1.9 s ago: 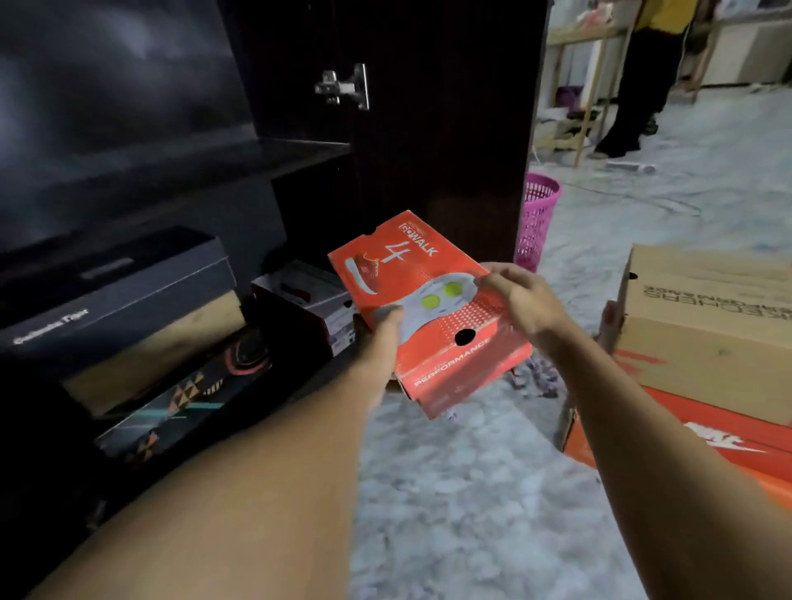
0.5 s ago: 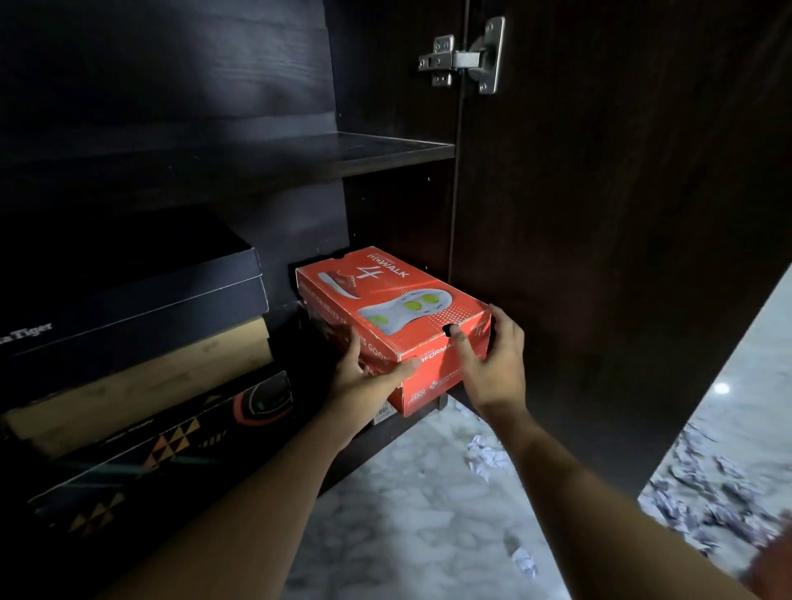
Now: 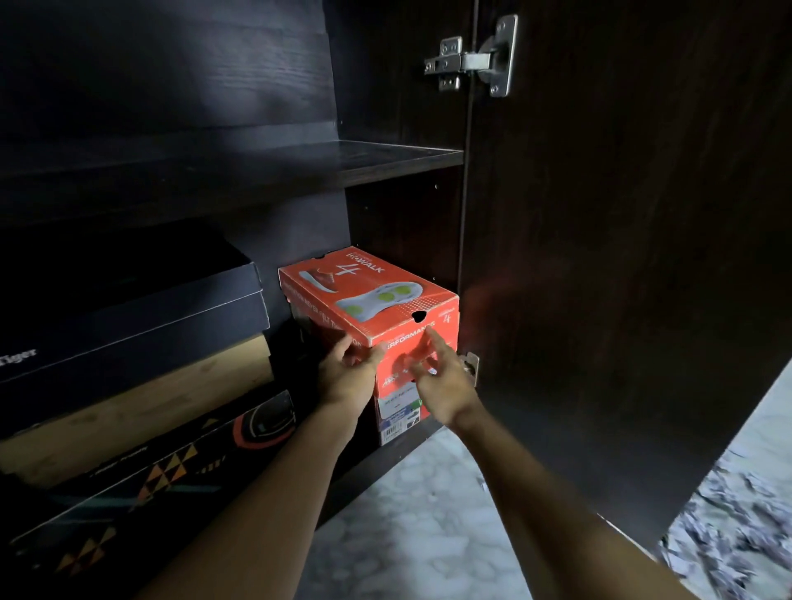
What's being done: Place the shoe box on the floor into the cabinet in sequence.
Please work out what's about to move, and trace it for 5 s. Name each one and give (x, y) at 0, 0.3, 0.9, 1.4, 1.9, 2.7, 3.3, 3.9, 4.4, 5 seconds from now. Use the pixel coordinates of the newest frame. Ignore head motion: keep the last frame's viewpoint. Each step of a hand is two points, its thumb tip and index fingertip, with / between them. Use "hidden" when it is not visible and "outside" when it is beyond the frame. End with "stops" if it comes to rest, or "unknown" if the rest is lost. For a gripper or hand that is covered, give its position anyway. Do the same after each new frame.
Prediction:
left hand: (388, 346)/(356, 336) (379, 348)/(357, 339) (513, 377)/(504, 396) outside outside outside outside outside outside unknown
right hand: (408, 362)/(421, 328) (410, 365)/(405, 340) (587, 419)/(566, 395) outside unknown

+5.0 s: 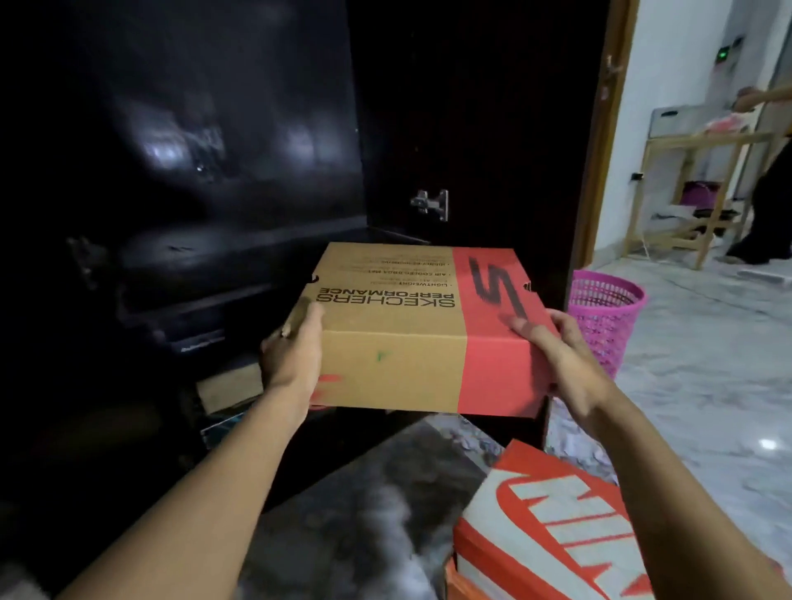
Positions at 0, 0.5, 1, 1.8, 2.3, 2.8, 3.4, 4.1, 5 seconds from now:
tan and red Skechers shoe box: (423, 324) (318, 261) (255, 244) (233, 234) (239, 246) stops
red Nike shoe box: (557, 532) (557, 532) (557, 532) (557, 532) (557, 532) (557, 532) (572, 563) (513, 483) (335, 196)
left hand: (318, 302)/(325, 322) (210, 232)/(219, 261) (222, 243)/(173, 221) (226, 254)/(181, 213) (314, 301)/(307, 289) (491, 459)/(487, 445) (515, 562)/(498, 504) (455, 467)/(439, 440) (284, 194)/(260, 197)
right hand: (514, 321)/(525, 310) (385, 232)/(397, 231) (312, 239)/(350, 218) (261, 266)/(273, 230) (359, 317)/(374, 295) (561, 507)/(596, 486) outside (593, 572)/(672, 543) (435, 224)/(485, 199)

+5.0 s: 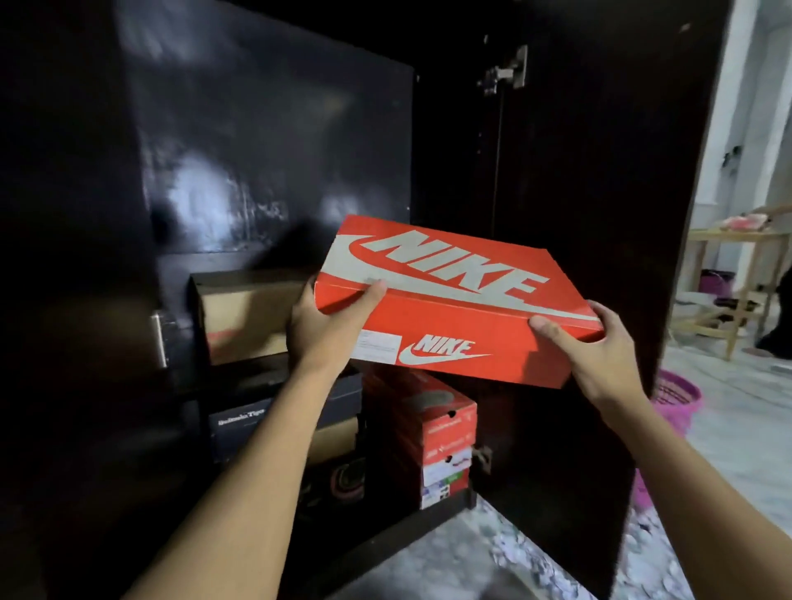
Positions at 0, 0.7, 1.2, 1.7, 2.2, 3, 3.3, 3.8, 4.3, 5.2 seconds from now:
red Nike shoe box: (455, 297) (327, 253) (292, 250) (292, 248) (279, 253) stops
orange Dr.OSHA shoe box: outside outside outside outside outside outside outside outside outside (509, 350)
left hand: (385, 284)/(352, 281) (261, 209)/(215, 233) (281, 267)/(248, 231) (286, 272)/(255, 235) (408, 369)/(403, 365) outside outside outside outside (408, 308)/(405, 314)
right hand: (537, 325)/(579, 298) (380, 231)/(416, 226) (325, 262)/(353, 229) (337, 262)/(353, 235) (470, 371)/(481, 358) outside outside outside outside (590, 399)/(657, 357)

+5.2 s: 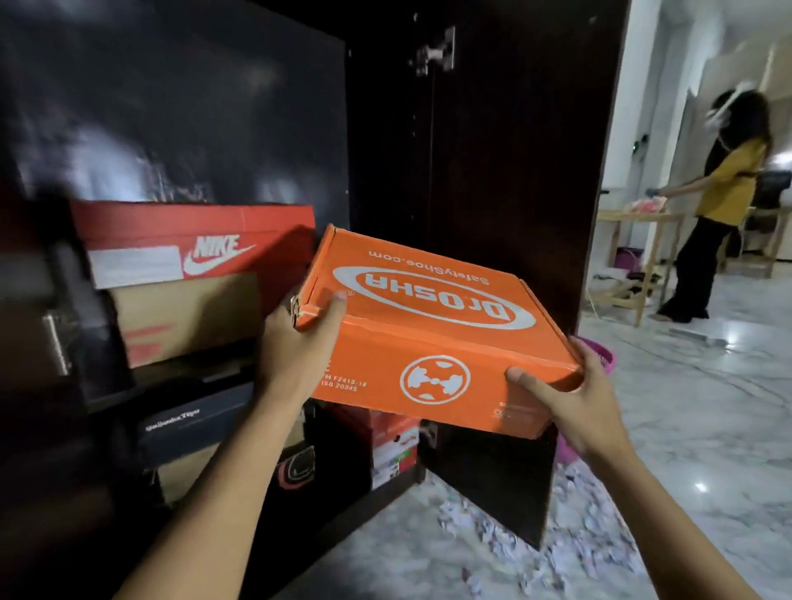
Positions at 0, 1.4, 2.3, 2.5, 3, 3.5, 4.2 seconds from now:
orange Dr.OSHA shoe box: (433, 332) (229, 150) (197, 153) (195, 152) (185, 148) (185, 148) hidden
left hand: (340, 295)/(338, 301) (197, 177)/(149, 104) (209, 186)/(158, 109) (197, 192)/(157, 113) (270, 205)/(252, 187) (495, 381)/(487, 364) outside
right hand: (513, 372)/(570, 329) (283, 160)/(325, 133) (263, 180)/(301, 150) (263, 195)/(291, 158) (324, 218)/(336, 208) (515, 400)/(525, 384) outside

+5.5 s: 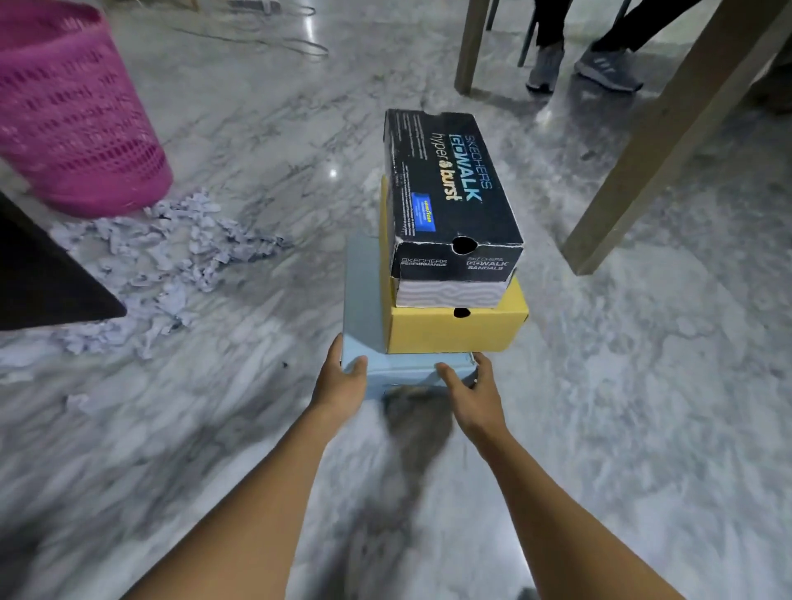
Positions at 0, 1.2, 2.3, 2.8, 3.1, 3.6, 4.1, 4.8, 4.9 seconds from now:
black and white GoWalk shoe box: (448, 204) (236, 283) outside hidden hidden hidden hidden hidden hidden
yellow Lace Lynelle shoe box: (452, 319) (298, 413) stops
light blue shoe box: (394, 359) (278, 465) stops
left hand: (361, 354)/(345, 331) (159, 423)/(138, 414) outside unknown
right hand: (440, 363)/(466, 348) (392, 387)/(389, 371) outside unknown

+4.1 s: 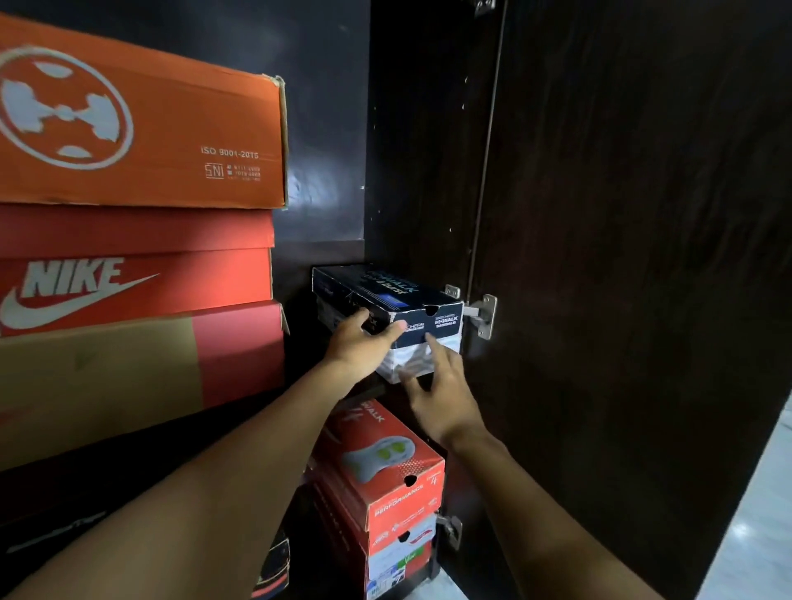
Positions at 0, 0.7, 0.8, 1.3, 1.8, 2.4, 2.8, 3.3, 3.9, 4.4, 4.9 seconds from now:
black and white GoWalk shoe box: (390, 315) (381, 317) (375, 330) stops
yellow Lace Lynelle shoe box: outside outside outside outside outside outside outside outside (560, 383) (445, 270) (408, 250)
left hand: (405, 317)/(369, 307) (417, 354)/(397, 345) (449, 390)/(420, 375) outside outside outside outside outside (557, 337)/(454, 334) (463, 234)/(390, 265) (425, 258)/(373, 230)
right hand: (403, 371)/(427, 328) (481, 450)/(499, 407) (523, 505)/(538, 458) outside outside outside outside outside (728, 400)/(732, 350) (506, 284)/(536, 260) (429, 292)/(473, 254)

